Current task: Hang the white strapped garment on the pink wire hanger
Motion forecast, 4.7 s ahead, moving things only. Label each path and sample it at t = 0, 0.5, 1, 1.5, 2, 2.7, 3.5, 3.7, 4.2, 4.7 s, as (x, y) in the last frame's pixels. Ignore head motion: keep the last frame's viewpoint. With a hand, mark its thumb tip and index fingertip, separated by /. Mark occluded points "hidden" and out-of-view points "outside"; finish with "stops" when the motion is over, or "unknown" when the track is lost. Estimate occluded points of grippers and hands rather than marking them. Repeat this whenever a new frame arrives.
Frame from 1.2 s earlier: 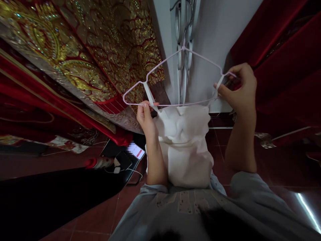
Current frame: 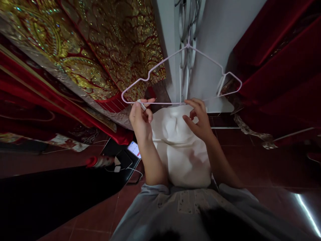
pink wire hanger: (185, 79) (185, 79) (191, 79) (190, 79) (189, 80) (186, 80) (193, 79) (188, 80) (189, 80) (186, 79)
left hand: (137, 100)/(146, 104) (138, 99)/(147, 108) (144, 102)/(152, 107) (151, 101)/(141, 91) (134, 97)/(140, 99) (131, 97)/(141, 103) (145, 101)/(151, 105) (159, 107)/(163, 108) (133, 103)/(129, 97) (149, 99)/(153, 102)
right hand: (185, 115)/(185, 103) (222, 79)/(221, 74) (198, 107)/(198, 99) (189, 114)/(192, 103) (187, 116)/(190, 105) (216, 87)/(228, 79) (186, 117)/(187, 106) (185, 112)/(187, 103) (183, 114)/(184, 103) unknown

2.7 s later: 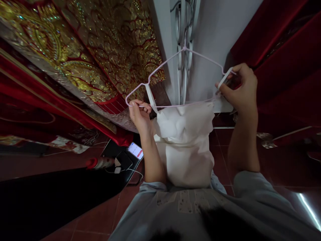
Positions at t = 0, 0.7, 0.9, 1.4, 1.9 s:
white strapped garment: (186, 144) (183, 145) (182, 146) (179, 146) (183, 145)
pink wire hanger: (184, 81) (190, 80) (186, 81) (187, 81) (184, 80)
left hand: (130, 99)/(140, 105) (143, 103)/(150, 107) (157, 108)/(161, 110) (132, 105)/(128, 99) (148, 101)/(152, 103)
right hand: (214, 88)/(225, 80) (185, 117)/(185, 107) (184, 113)/(185, 104) (181, 114)/(183, 104) unknown

